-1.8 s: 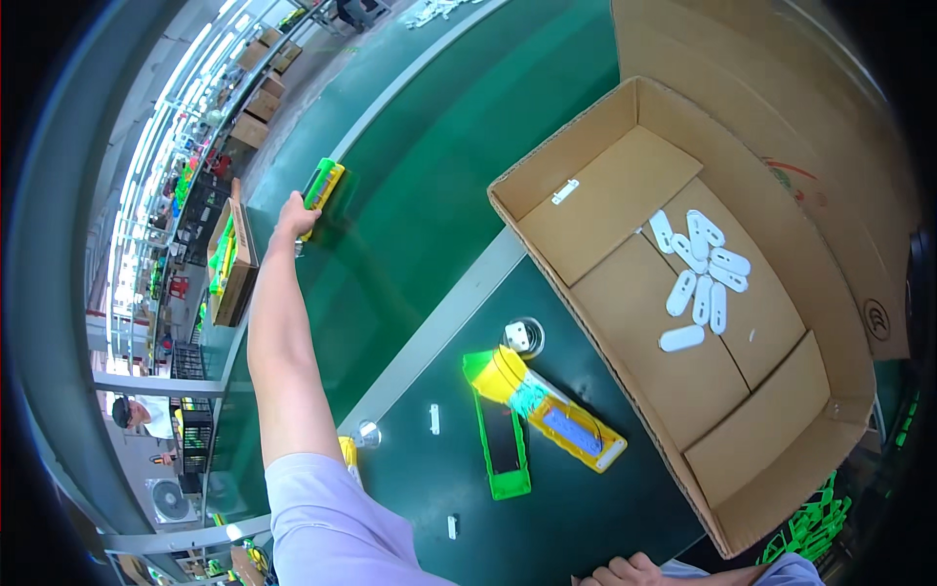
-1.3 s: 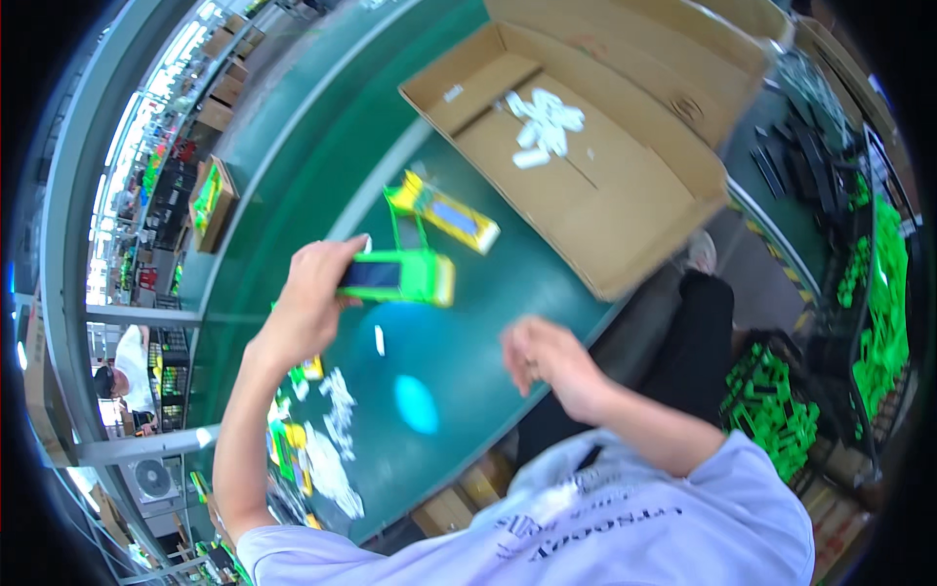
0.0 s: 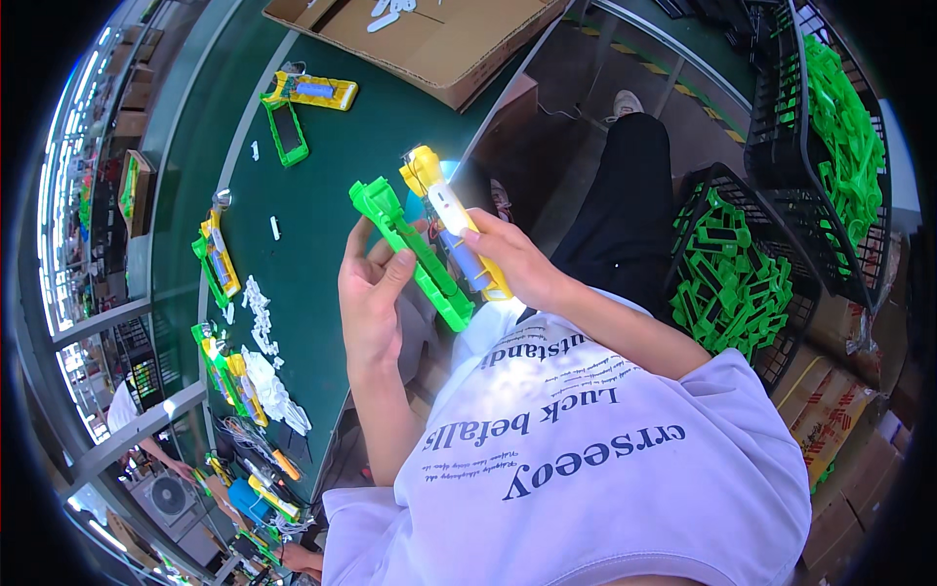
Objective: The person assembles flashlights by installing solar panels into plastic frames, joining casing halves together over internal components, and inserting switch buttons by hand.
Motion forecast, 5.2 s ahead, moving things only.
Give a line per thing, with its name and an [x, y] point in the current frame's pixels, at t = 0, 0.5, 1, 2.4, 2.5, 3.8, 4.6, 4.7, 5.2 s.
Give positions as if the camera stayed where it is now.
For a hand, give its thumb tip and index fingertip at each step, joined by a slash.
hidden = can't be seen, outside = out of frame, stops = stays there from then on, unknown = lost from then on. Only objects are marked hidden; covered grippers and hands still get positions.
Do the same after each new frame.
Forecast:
green and yellow flashlight: [436, 246] [450, 236] [451, 223] [501, 212] [504, 211] [512, 215] [492, 232] [491, 232] [500, 220]
small white switch button: hidden hidden hidden [255, 329] [249, 330] [294, 314] hidden hidden hidden
left hand: [415, 247]/[383, 209] [447, 251]/[425, 212] [458, 243]/[421, 206] [259, 334]/[252, 333] [255, 332]/[249, 331] [298, 319]/[284, 310] [456, 254]/[434, 232] [459, 251]/[439, 230] [485, 256]/[470, 225]
right hand: [462, 231]/[441, 234] [475, 224]/[455, 234] [468, 238]/[457, 223] [470, 265]/[470, 220] [472, 264]/[473, 220] [488, 268]/[482, 225] [482, 292]/[466, 244] [482, 292]/[467, 243] [490, 279]/[474, 240]

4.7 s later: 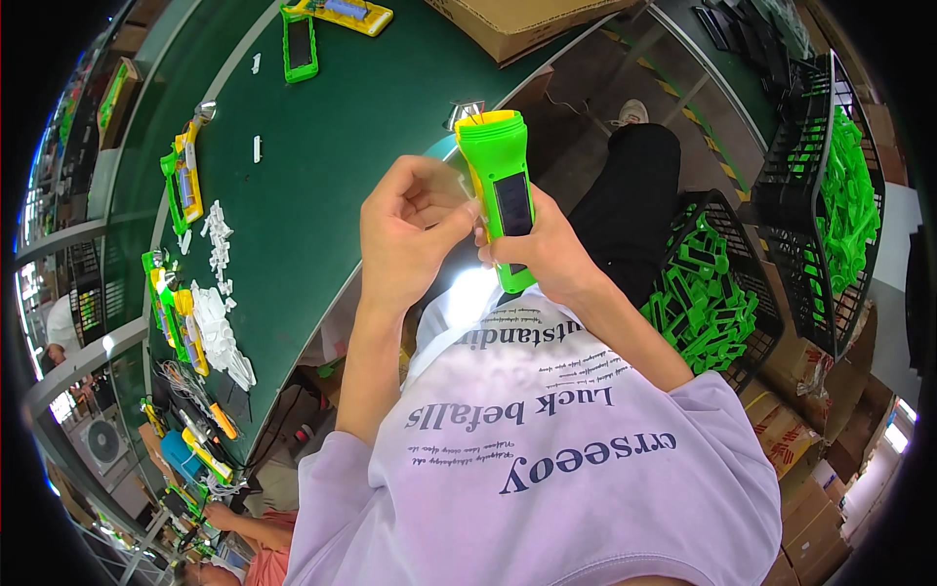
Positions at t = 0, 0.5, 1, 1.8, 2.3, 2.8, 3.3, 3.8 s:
green and yellow flashlight: [501, 198] [515, 187] [496, 191] [490, 185] [496, 194] [505, 211] [511, 221] [497, 228]
left hand: [473, 207]/[456, 180] [500, 219]/[491, 182] [504, 192]/[489, 180] [502, 172]/[486, 165] [483, 189]/[495, 164] [488, 235]/[504, 171] [558, 232]/[499, 173] [505, 175]/[472, 131]
right hand: [486, 257]/[477, 202] [499, 244]/[488, 200] [488, 247]/[497, 211] [481, 244]/[509, 208] [484, 240]/[510, 193] [483, 244]/[501, 184] [482, 252]/[504, 197] [470, 284]/[483, 230]

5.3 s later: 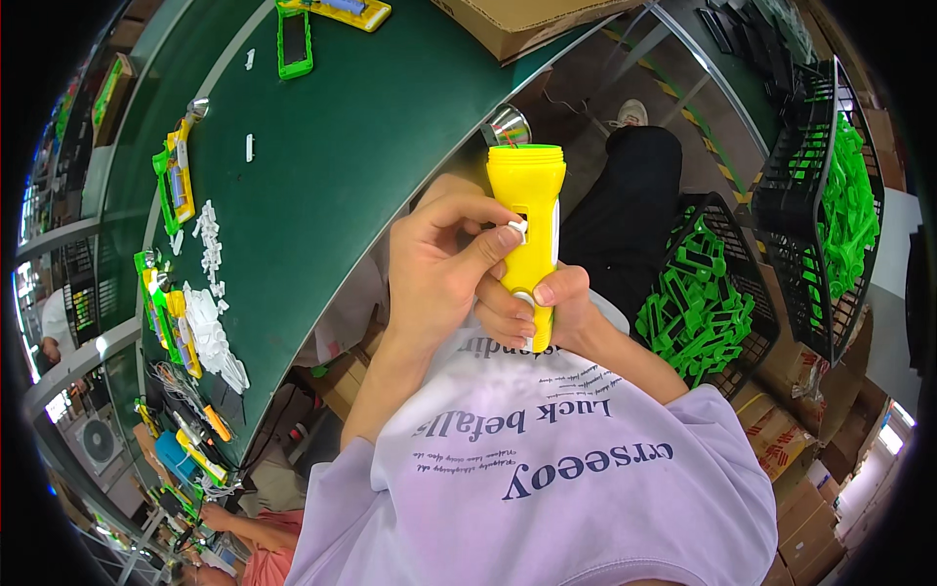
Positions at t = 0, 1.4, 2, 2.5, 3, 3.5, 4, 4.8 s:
green and yellow flashlight: [529, 239] [523, 241] [513, 251] [514, 251] [503, 252] [498, 246] [467, 221] [396, 215]
left hand: [514, 234]/[509, 224] [511, 228]/[529, 195] [504, 233]/[513, 191] [504, 222]/[527, 204] [487, 214]/[522, 212] [472, 203]/[510, 207] [443, 269]/[429, 186] [391, 282]/[367, 236]
right hand: [543, 297]/[505, 276] [533, 300]/[498, 292] [513, 315]/[496, 299] [506, 308]/[493, 295] [491, 301]/[487, 304] [483, 287]/[487, 291] [512, 226]/[495, 189] [394, 201]/[392, 116]

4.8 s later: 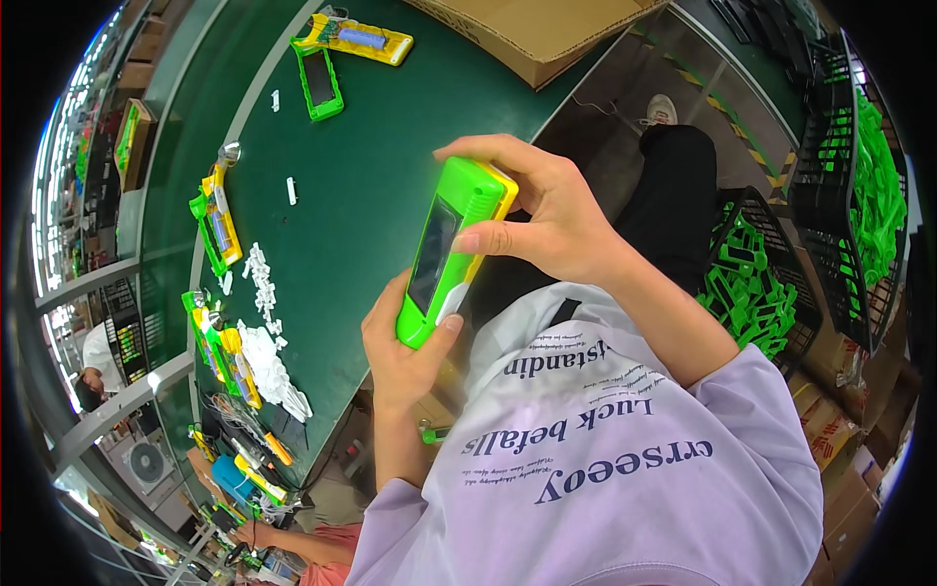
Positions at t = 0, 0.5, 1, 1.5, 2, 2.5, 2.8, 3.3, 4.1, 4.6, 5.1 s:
green and yellow flashlight: [451, 249] [475, 233] [506, 220] [308, 197] [157, 208] [161, 200] stops
green plastic frame: hidden hidden hidden hidden hidden hidden hidden hidden [752, 166] [728, 157] [729, 163]
left hand: [454, 318]/[425, 273] [463, 287]/[421, 246] [502, 279]/[464, 258] [321, 244]/[261, 248] [154, 207]/[165, 214] [130, 149]/[125, 156] [635, 124]/[669, 100] [672, 147]/[688, 132] [739, 132]/[734, 147] [709, 150]/[712, 153] [712, 156]/[716, 159]
right hand: [456, 251]/[441, 163] [532, 128]/[486, 143] [537, 76]/[498, 149] [475, 114]/[444, 147] [480, 200]/[476, 187] [501, 192]/[496, 182] [852, 200]/[855, 199] [856, 151]/[868, 149] [798, 153]/[797, 202] [718, 26]/[737, 31] [715, 38]/[732, 34]

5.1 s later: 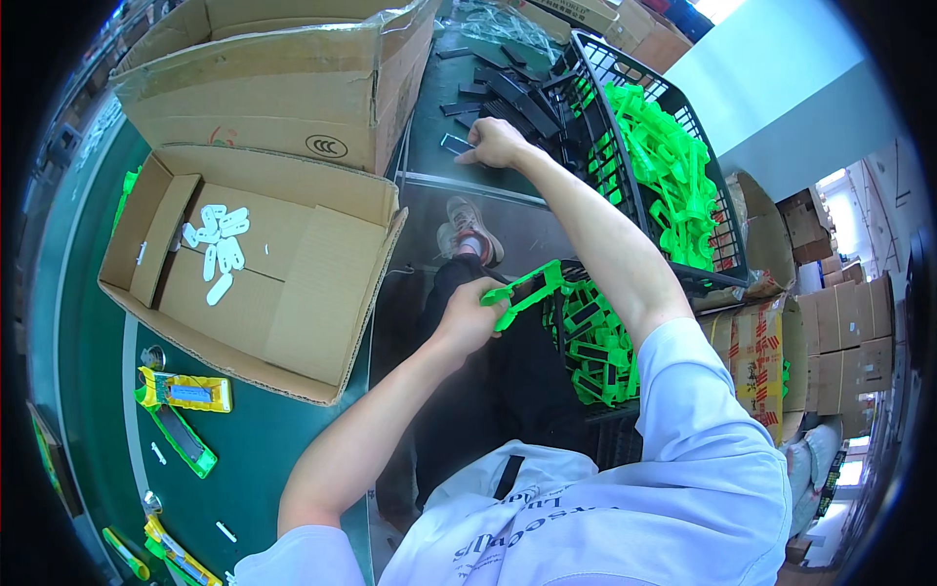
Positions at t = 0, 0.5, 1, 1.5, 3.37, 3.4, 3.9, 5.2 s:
green plastic frame: [523, 293] [522, 293] [524, 294] [526, 294] [510, 260] [510, 260] [510, 260] [526, 282]
black solar panel: [457, 145] [455, 146] [450, 147] [453, 146] [559, 241] [558, 242] [543, 248] [543, 281]
left hand: [505, 301]/[510, 298] [504, 302]/[509, 298] [504, 301]/[509, 299] [504, 301]/[511, 298] [494, 270]/[496, 279] unknown
right hand: [456, 165]/[470, 144] [457, 167]/[473, 141] [457, 166]/[472, 139] [459, 161]/[475, 137] [539, 241]/[562, 221] [539, 241]/[566, 221] [553, 240]/[571, 220] [569, 277]/[592, 258]

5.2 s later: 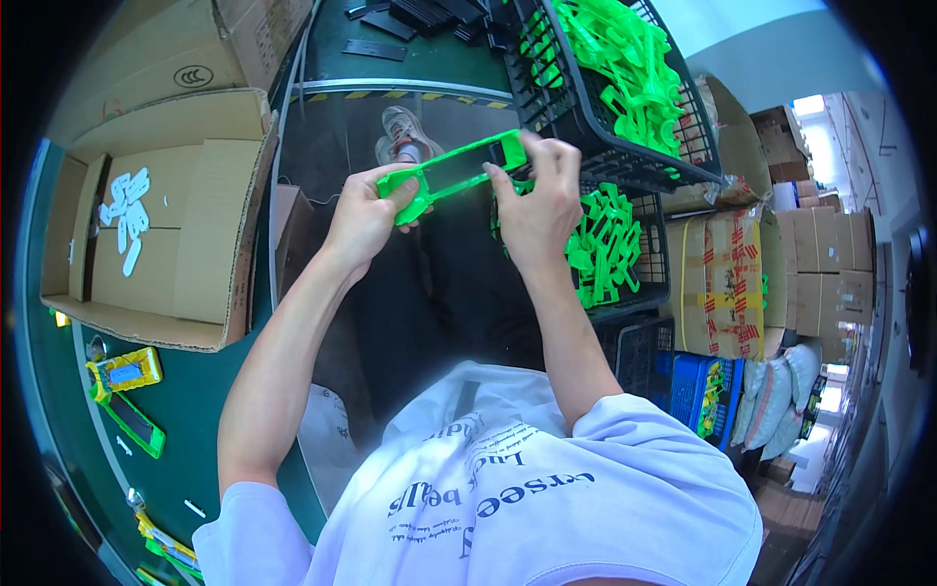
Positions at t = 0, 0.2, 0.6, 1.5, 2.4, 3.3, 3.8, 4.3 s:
green plastic frame: [449, 173] [464, 186] [464, 204] [583, 228] hidden hidden hidden hidden
black solar panel: [466, 167] [480, 183] [473, 203] [591, 232] hidden hidden hidden hidden
green plastic frame: hidden hidden hidden hidden hidden [396, 143] [404, 145] [426, 142]
black solar panel: [373, 50] [373, 50] [373, 50] [373, 50] [373, 50] [373, 50] [362, 63] [445, 119]
left hand: [423, 175]/[431, 180] [430, 184]/[440, 183] [447, 206]/[437, 203] [450, 197]/[425, 170] [436, 229]/[429, 217] [390, 166]/[391, 157] [389, 170]/[398, 168] [403, 170]/[419, 158]
right hand: [503, 164]/[531, 139] [512, 183]/[529, 165] [509, 205]/[530, 212] [615, 258]/[637, 228] [566, 45]/[581, 61] [367, 80]/[399, 88] [380, 67]/[394, 57] [454, 114]/[464, 87]

